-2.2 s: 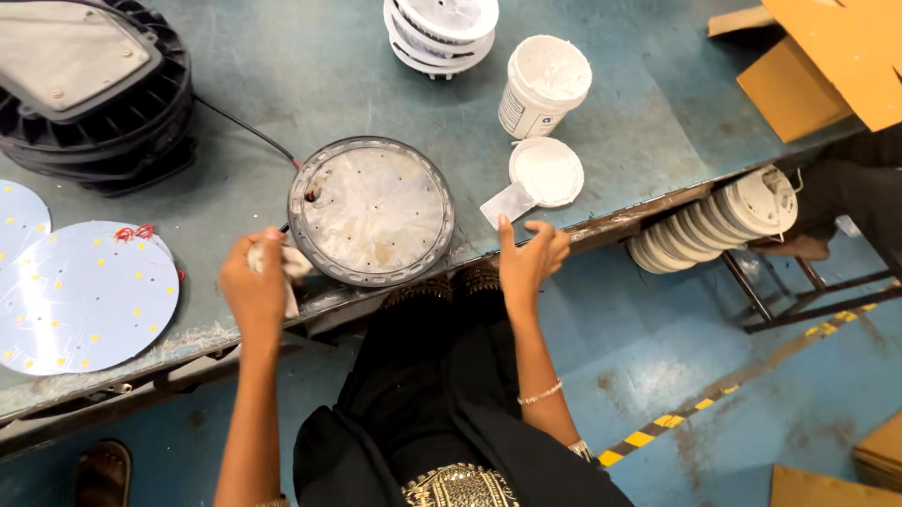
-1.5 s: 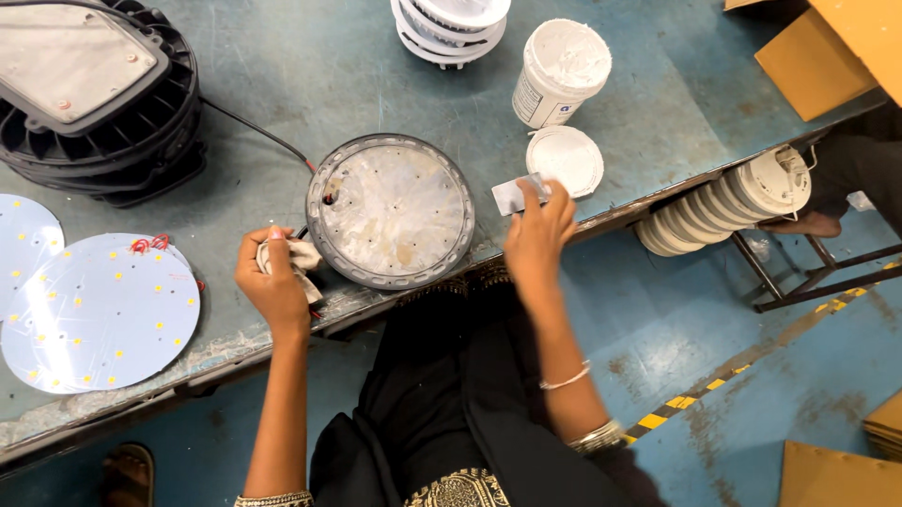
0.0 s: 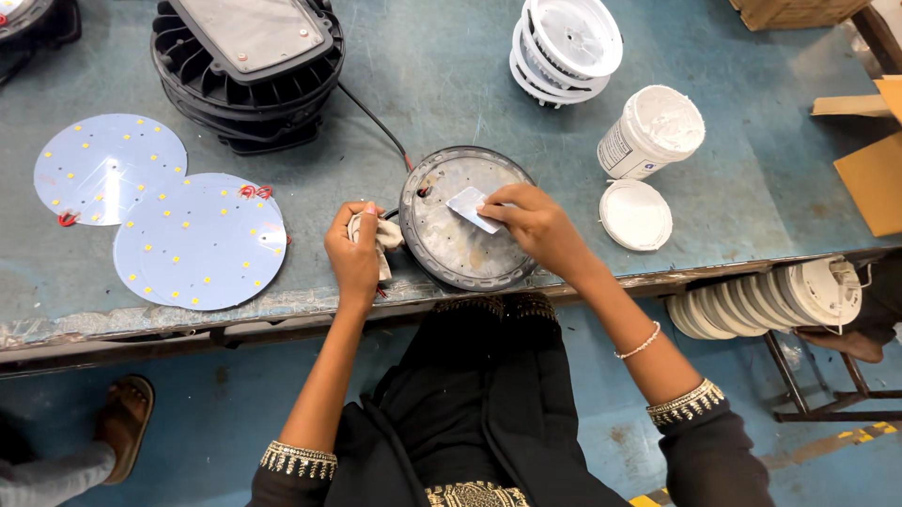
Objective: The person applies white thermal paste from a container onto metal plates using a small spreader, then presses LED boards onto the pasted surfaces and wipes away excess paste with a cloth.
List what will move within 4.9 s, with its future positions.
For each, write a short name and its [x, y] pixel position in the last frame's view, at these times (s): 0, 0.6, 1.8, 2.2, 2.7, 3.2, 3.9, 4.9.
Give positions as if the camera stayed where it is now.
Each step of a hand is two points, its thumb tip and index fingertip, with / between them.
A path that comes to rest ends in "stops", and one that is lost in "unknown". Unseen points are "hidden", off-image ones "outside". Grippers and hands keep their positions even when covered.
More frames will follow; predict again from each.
small flat metal spreader: [475, 208] [476, 222] [498, 195] [497, 182] [498, 198] [598, 146] [644, 124] [680, 108]
right hand: [503, 224]/[484, 210] [508, 236]/[492, 235] [495, 219]/[495, 176] [500, 197]/[494, 154] [515, 204]/[501, 193] [613, 173]/[594, 147] [654, 138]/[639, 115] [681, 112]/[690, 92]

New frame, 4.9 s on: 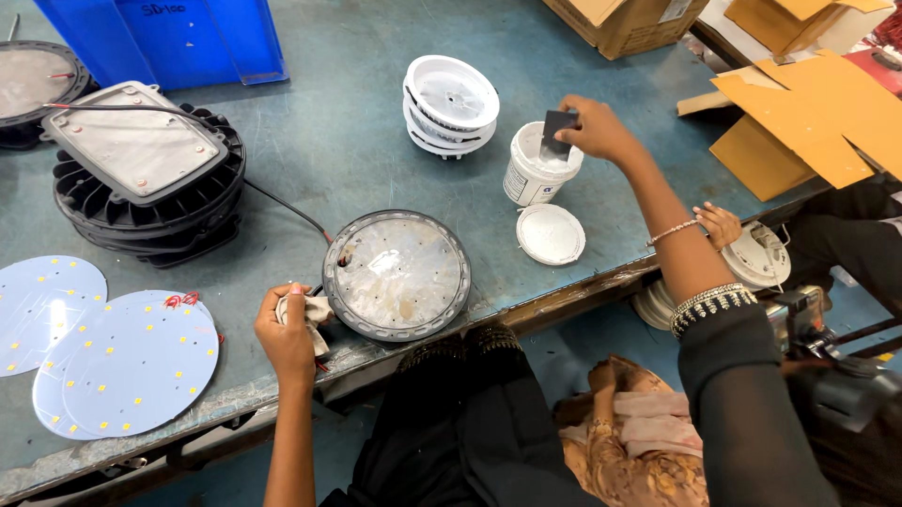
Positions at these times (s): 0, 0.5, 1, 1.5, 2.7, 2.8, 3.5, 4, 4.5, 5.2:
small flat metal spreader: [558, 134] [557, 127] [498, 160] [406, 284] [395, 258] [376, 256] [384, 223] [365, 289] [356, 265] [407, 241]
right hand: [559, 137]/[562, 119] [559, 127]/[567, 108] [517, 163]/[502, 150] [431, 317]/[401, 290] [381, 240]/[390, 236] [371, 256]/[381, 253] [383, 237]/[399, 233] [372, 304]/[363, 294] [368, 267]/[354, 263] [422, 242]/[398, 238]

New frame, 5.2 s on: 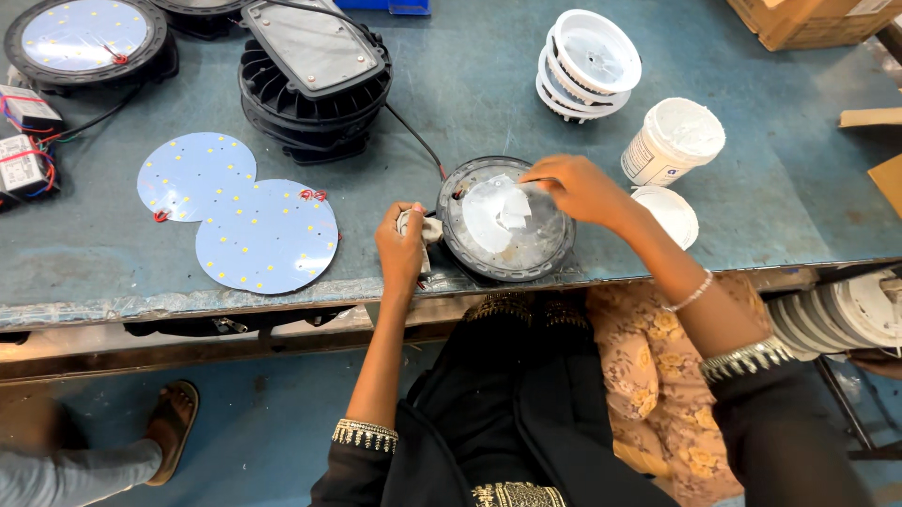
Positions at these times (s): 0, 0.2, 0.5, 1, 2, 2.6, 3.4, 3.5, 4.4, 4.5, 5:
small flat metal spreader: [530, 184] [512, 200] [517, 243] [516, 210] [538, 204] [525, 198] [521, 209] [521, 209] [562, 185] [560, 188] [526, 232]
left hand: [418, 206]/[424, 214] [418, 205]/[424, 215] [417, 207]/[423, 215] [416, 205]/[421, 212] [418, 203]/[423, 210] [425, 216]/[431, 216] [416, 214]/[422, 219] [417, 212]/[423, 218] [428, 212]/[425, 219] [432, 215]/[430, 222] [436, 215]/[436, 224]
right hand: [544, 189]/[523, 180] [519, 196]/[506, 190] [531, 244]/[516, 238] [519, 231]/[516, 216] [544, 209]/[533, 203] [531, 206]/[522, 190] [524, 219]/[519, 201] [524, 219]/[518, 201] [562, 192]/[556, 186] [560, 192]/[557, 183] [534, 244]/[529, 236]

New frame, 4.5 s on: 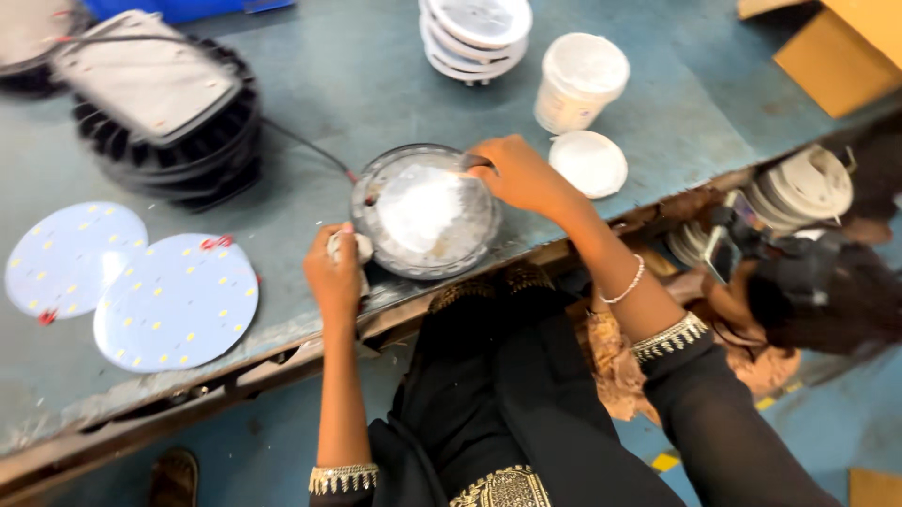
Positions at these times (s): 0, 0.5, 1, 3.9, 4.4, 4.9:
small flat metal spreader: [472, 166] [451, 221] [462, 218] [472, 177] [479, 168] [476, 169]
crumpled off-white cloth: [352, 249] [358, 250] [353, 248] hidden [319, 255] [327, 258]
right hand: [473, 172]/[468, 161] [461, 232]/[455, 224] [487, 242]/[460, 217] [489, 190]/[474, 183] [496, 179]/[484, 169] [496, 181]/[484, 170]

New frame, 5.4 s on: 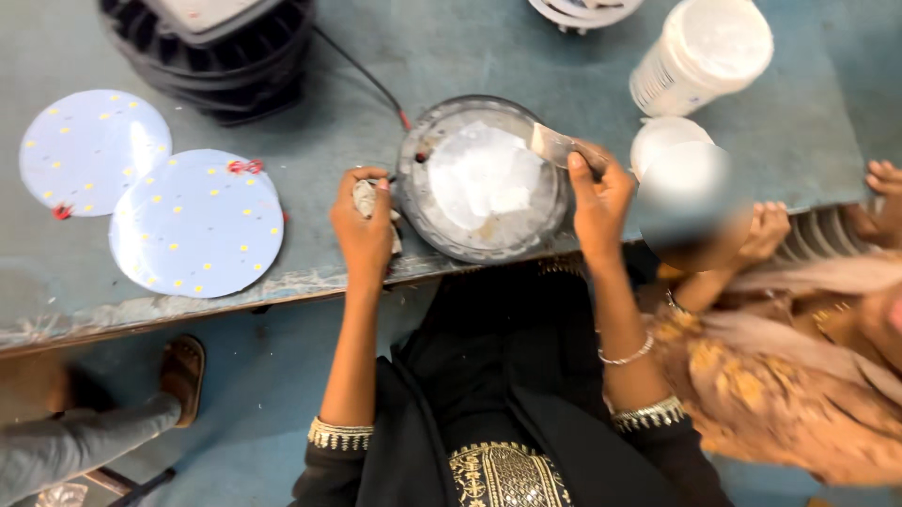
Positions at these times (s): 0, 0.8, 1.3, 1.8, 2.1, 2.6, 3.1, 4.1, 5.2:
small flat metal spreader: [560, 148] [501, 211] [517, 190] [501, 166] [490, 151] [461, 164] [490, 229] [491, 165] [498, 159]
right hand: [569, 158]/[567, 144] [512, 213]/[503, 204] [515, 199]/[528, 197] [439, 213]/[456, 217] [490, 160]/[494, 148] [467, 174]/[453, 164] [512, 221]/[480, 218] [507, 174]/[487, 158] [513, 163]/[494, 149]

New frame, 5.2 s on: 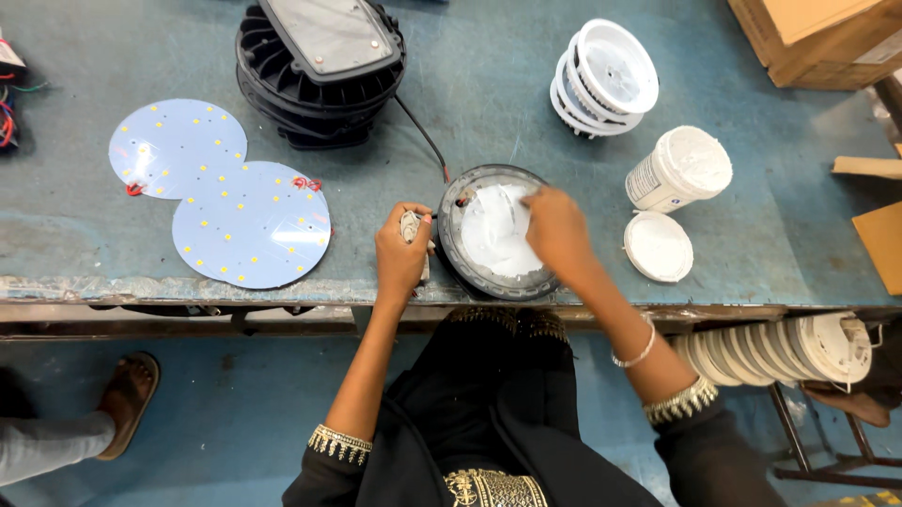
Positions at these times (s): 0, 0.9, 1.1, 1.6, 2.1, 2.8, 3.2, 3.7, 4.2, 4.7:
small flat metal spreader: [524, 208] [509, 189] [475, 203] [492, 203] [548, 230] [527, 253] [557, 228] [555, 217] [552, 175] [553, 192]
crumpled off-white cloth: [413, 228] [412, 226] [410, 226] [411, 226] [412, 228] [403, 213] [407, 172] stops
round LED board with red wires: [254, 224] [254, 224] [254, 224] [254, 224] [254, 224] [254, 224] [254, 224] [240, 217] [431, 216] [522, 248]
left hand: [429, 217]/[428, 215] [430, 216]/[429, 215] [429, 216]/[428, 214] [429, 215]/[428, 214] [429, 217]/[428, 215] [411, 193]/[378, 174] [377, 186]/[296, 148] [324, 223]/[229, 167] [398, 221]/[409, 151] [454, 237]/[506, 209]
right hand: [537, 213]/[522, 200] [507, 190]/[509, 186] [482, 212]/[481, 207] [502, 211]/[488, 200] [557, 231]/[552, 220] [526, 262]/[525, 250] [552, 231]/[556, 223] [551, 219]/[552, 216] [572, 191]/[560, 185] [582, 199]/[557, 187]

